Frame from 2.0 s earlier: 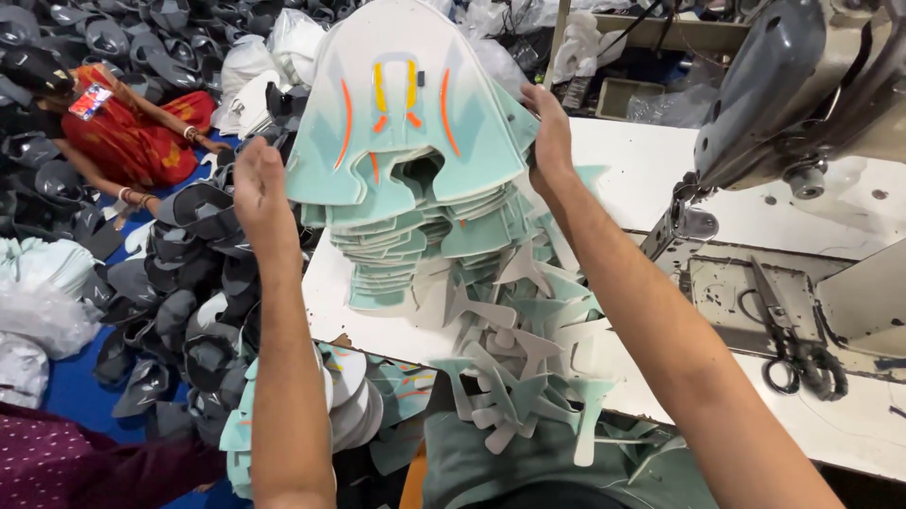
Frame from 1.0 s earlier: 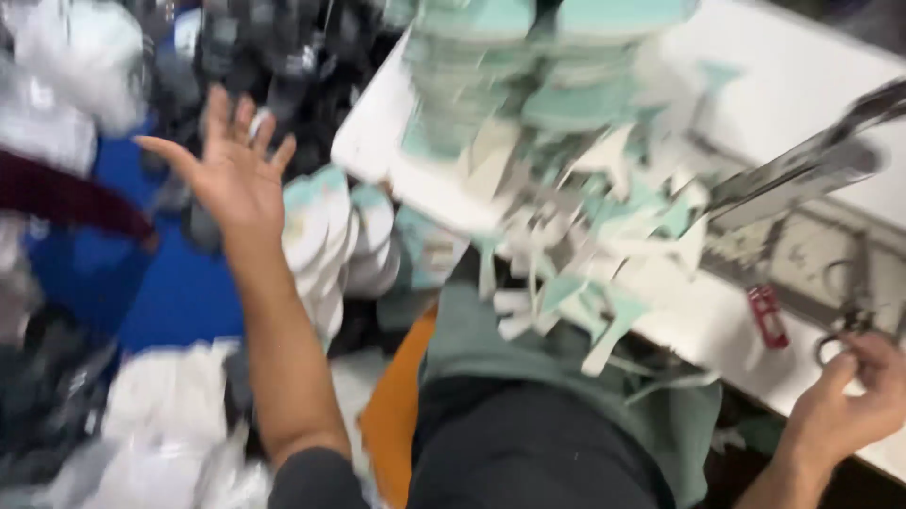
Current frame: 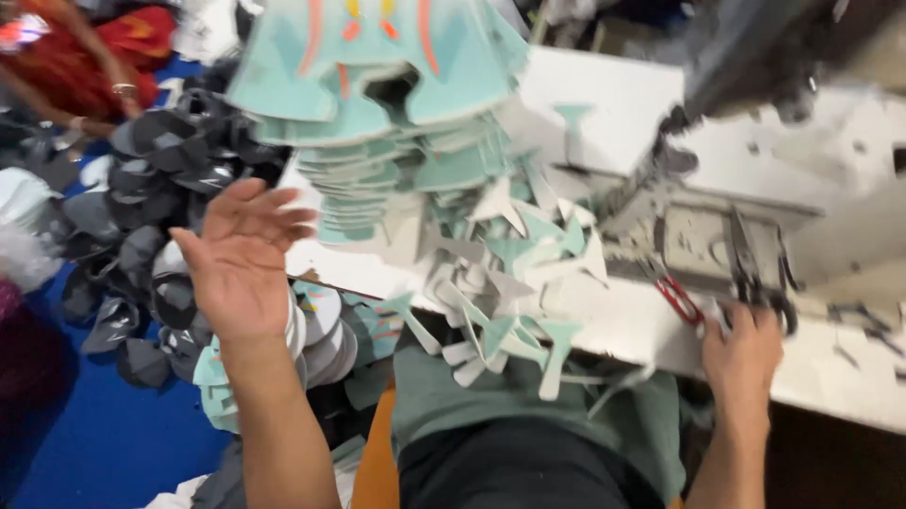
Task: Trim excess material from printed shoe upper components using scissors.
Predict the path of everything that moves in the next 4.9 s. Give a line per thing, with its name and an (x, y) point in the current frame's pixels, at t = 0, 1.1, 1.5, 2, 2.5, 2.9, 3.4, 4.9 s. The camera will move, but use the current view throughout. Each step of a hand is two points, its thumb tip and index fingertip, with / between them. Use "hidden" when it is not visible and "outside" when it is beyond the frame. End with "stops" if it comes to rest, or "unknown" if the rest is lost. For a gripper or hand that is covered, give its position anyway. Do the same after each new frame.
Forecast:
large black-handled scissors: (749, 283) (816, 288) (705, 321) (630, 289) (537, 120) (506, 116) (557, 118) (580, 262)
mint and white printed shoe upper: (371, 35) (371, 35) (371, 35) (371, 35) (379, 29) (362, 25) (348, 12) (348, 12)
tall stack of shoe uppers: (396, 141) (396, 141) (396, 141) (396, 141) (398, 143) (387, 134) (371, 117) (371, 117)
left hand: (181, 244)/(257, 205) (374, 264)/(395, 240) (294, 38)/(220, 1) (287, 69)/(249, 61) (362, 199)/(311, 183) (354, 194)/(302, 178) (181, 160)/(163, 119) (131, 267)/(153, 205)
right hand: (713, 322)/(728, 308) (800, 313)/(800, 318) (669, 347)/(659, 340) (600, 319)/(598, 315) (515, 154)/(527, 154) (494, 154)/(507, 151) (528, 156)/(527, 158) (553, 305)/(552, 295)

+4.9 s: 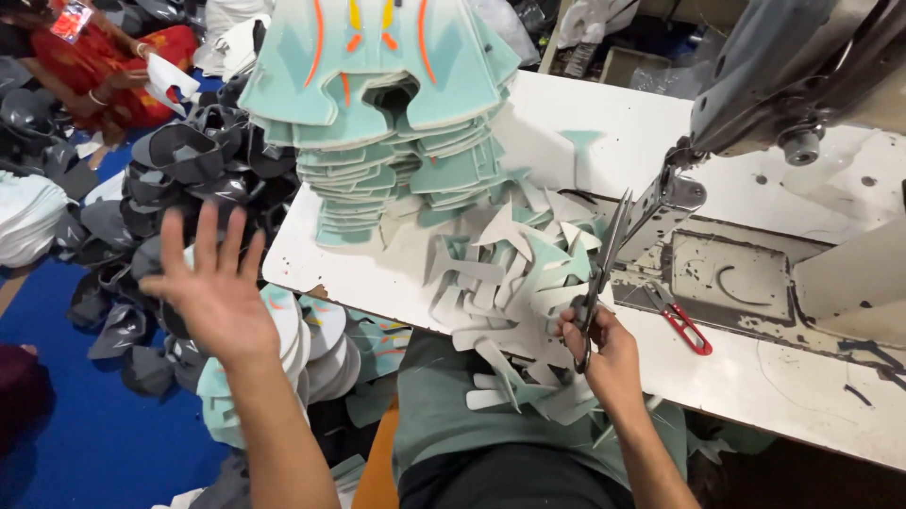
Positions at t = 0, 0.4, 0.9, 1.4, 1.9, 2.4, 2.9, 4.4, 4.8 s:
large black-handled scissors: (596, 287) (595, 297) (590, 314) (603, 313) (633, 319) (608, 312) (574, 412) (565, 337) (564, 343)
mint and white printed shoe upper: (371, 40) (371, 40) (371, 27) (397, 76) (506, 215) (471, 221) (478, 212) (539, 259) (541, 262)
left hand: (155, 284)/(176, 221) (189, 303)/(219, 273) (330, 59)/(250, 30) (380, 187)/(341, 154) (434, 284)/(429, 270) (441, 282)/(430, 256) (474, 278)/(467, 248) (487, 298)/(493, 271) (490, 300)/(501, 272)
right hand: (567, 328)/(566, 318) (565, 339)/(562, 328) (571, 358)/(573, 349) (575, 358)/(577, 348) (595, 355)/(599, 342) (578, 353)/(581, 342) (541, 404)/(534, 377) (560, 381)/(554, 372) (562, 385)/(562, 389)

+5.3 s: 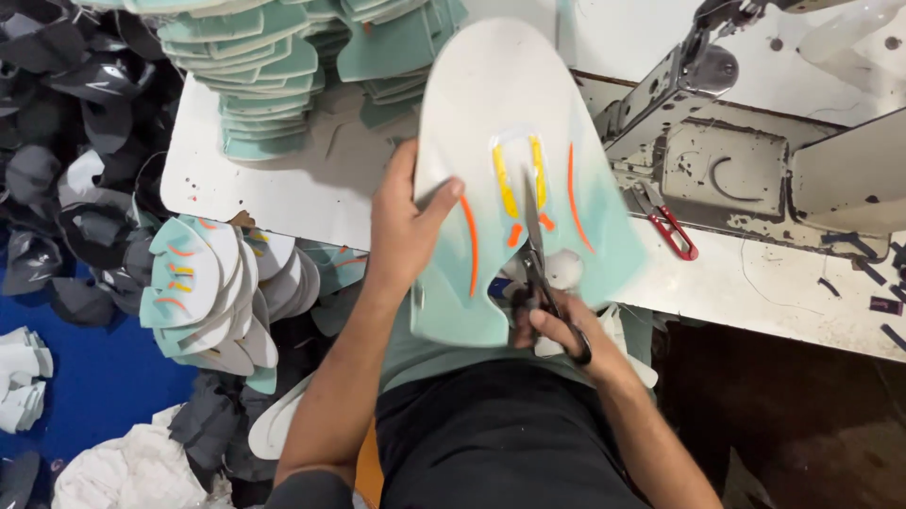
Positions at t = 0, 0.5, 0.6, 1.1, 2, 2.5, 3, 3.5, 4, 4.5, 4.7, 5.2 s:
large black-handled scissors: (537, 262) (545, 282) (545, 283) (545, 279) (554, 202) (520, 201) (506, 203) (503, 201) (494, 186) (498, 198) (501, 199) (522, 222)
mint and white printed shoe upper: (520, 181) (548, 214) (548, 218) (539, 209) (562, 239) (524, 228) (518, 222) (513, 202) (482, 174) (482, 190) (487, 194) (510, 242)
left hand: (462, 186)/(445, 149) (484, 217)/(473, 176) (483, 218)/(472, 177) (479, 185)/(469, 144) (477, 220)/(469, 178) (432, 230)/(422, 189) (430, 258)/(428, 223) (429, 242)/(407, 188) (446, 240)/(435, 204) (439, 227)/(430, 195) (442, 235)/(439, 202) (454, 248)/(456, 219)
right hand: (528, 319)/(526, 324) (527, 328)/(521, 316) (527, 324)/(528, 328) (531, 330)/(522, 332) (536, 315)/(535, 288) (515, 298)/(508, 279) (507, 294)/(498, 281) (489, 304)/(483, 297) (489, 307)/(489, 307) (510, 296)/(510, 299) (520, 290)/(518, 288) (535, 286)/(534, 273)

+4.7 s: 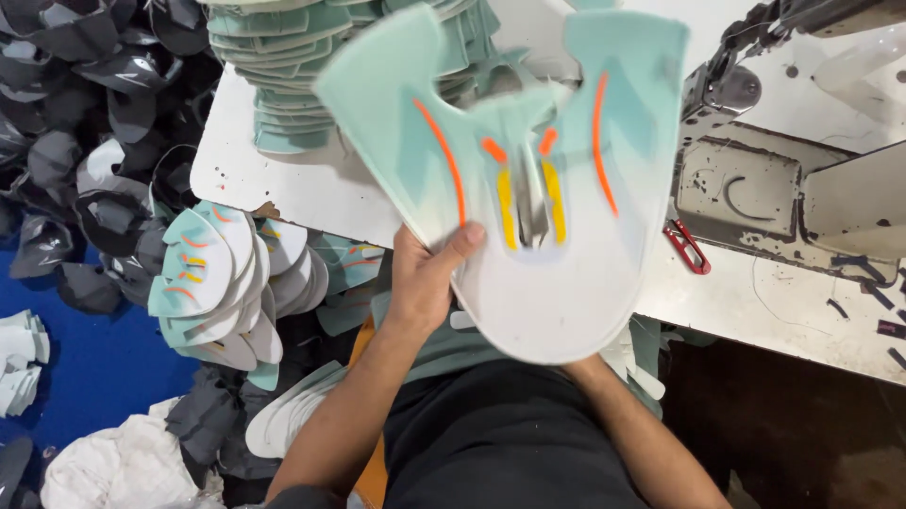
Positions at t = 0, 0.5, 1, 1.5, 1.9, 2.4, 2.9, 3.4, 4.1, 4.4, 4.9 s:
large black-handled scissors: (525, 209) (540, 234) (521, 227) (531, 231) (520, 177) (542, 236) (553, 243) (545, 301) (541, 225) (548, 238) (548, 255)
mint and white printed shoe upper: (531, 198) (544, 249) (512, 271) (503, 285) (507, 254) (40, 262) (108, 276) (218, 297) stops
mint and white printed shoe upper: hidden hidden hidden hidden hidden hidden outside (471, 39) (480, 118) (494, 144) (517, 155)
left hand: (480, 235)/(477, 203) (488, 249)/(490, 221) (458, 251)/(458, 230) (461, 253)/(469, 225) (440, 253)/(430, 224) (54, 310)/outside outside (436, 158)/(415, 106) (467, 210)/(455, 170) (472, 223)/(465, 183) (460, 208)/(454, 184)
right hand: (537, 300)/(534, 297) (548, 298)/(547, 285) (556, 296)/(557, 272) (578, 306)/(573, 283) (545, 288)/(556, 250) (525, 270)/(527, 288) (539, 277)/(539, 299) (526, 291)/(528, 311) (527, 316)/(525, 284) (526, 313)/(530, 277) (543, 310)/(535, 296)

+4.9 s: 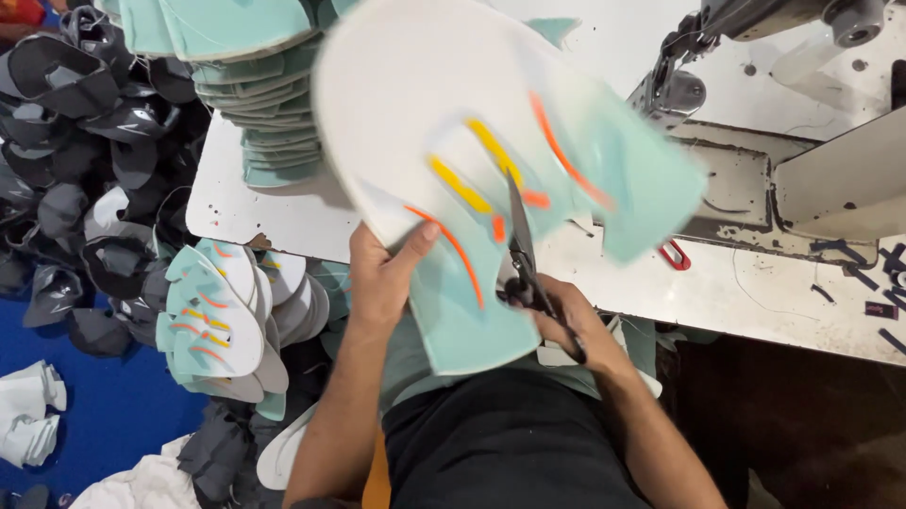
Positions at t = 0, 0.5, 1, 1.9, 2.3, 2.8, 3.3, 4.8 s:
large black-handled scissors: (525, 262) (534, 272) (532, 271) (521, 283) (520, 280) (501, 285) (499, 289) (490, 206)
mint and white printed shoe upper: (478, 170) (491, 183) (497, 191) (507, 223) (508, 230) (482, 236) (477, 237) (515, 216)
left hand: (428, 225)/(423, 203) (434, 227)/(434, 210) (441, 232)/(442, 213) (440, 218)/(430, 190) (445, 227)/(434, 196) (422, 213)/(406, 183) (411, 214)/(398, 192) (442, 264)/(432, 222)
right hand: (523, 316)/(517, 303) (538, 327)/(538, 326) (529, 318)/(534, 324) (513, 334)/(510, 327) (509, 324)/(511, 331) (496, 327)/(506, 339) (502, 336)/(500, 347) (496, 317)/(488, 304)

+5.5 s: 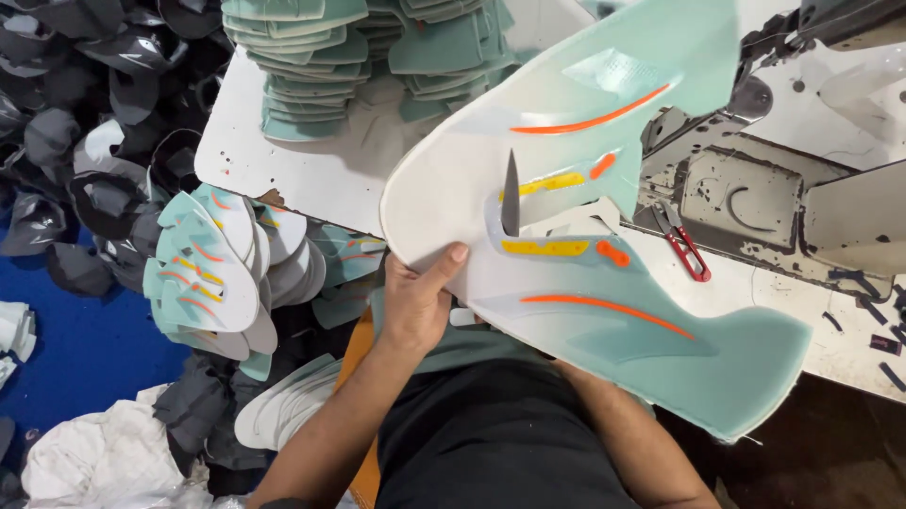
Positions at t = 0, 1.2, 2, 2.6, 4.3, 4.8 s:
large black-handled scissors: (510, 205) (524, 198) (518, 219) (527, 228) (549, 239) (560, 248)
mint and white printed shoe upper: (545, 216) (540, 187) (527, 218) (534, 250) (163, 251) hidden
left hand: (463, 251)/(454, 218) (475, 233)/(468, 196) (475, 240)/(473, 209) (473, 232)/(473, 214) (118, 273)/(75, 319) unknown
right hand: (512, 312)/(507, 298) (526, 302)/(527, 271) (569, 298)/(564, 276) (578, 284)/(568, 265) (534, 279)/(533, 293) (542, 285)/(539, 302)

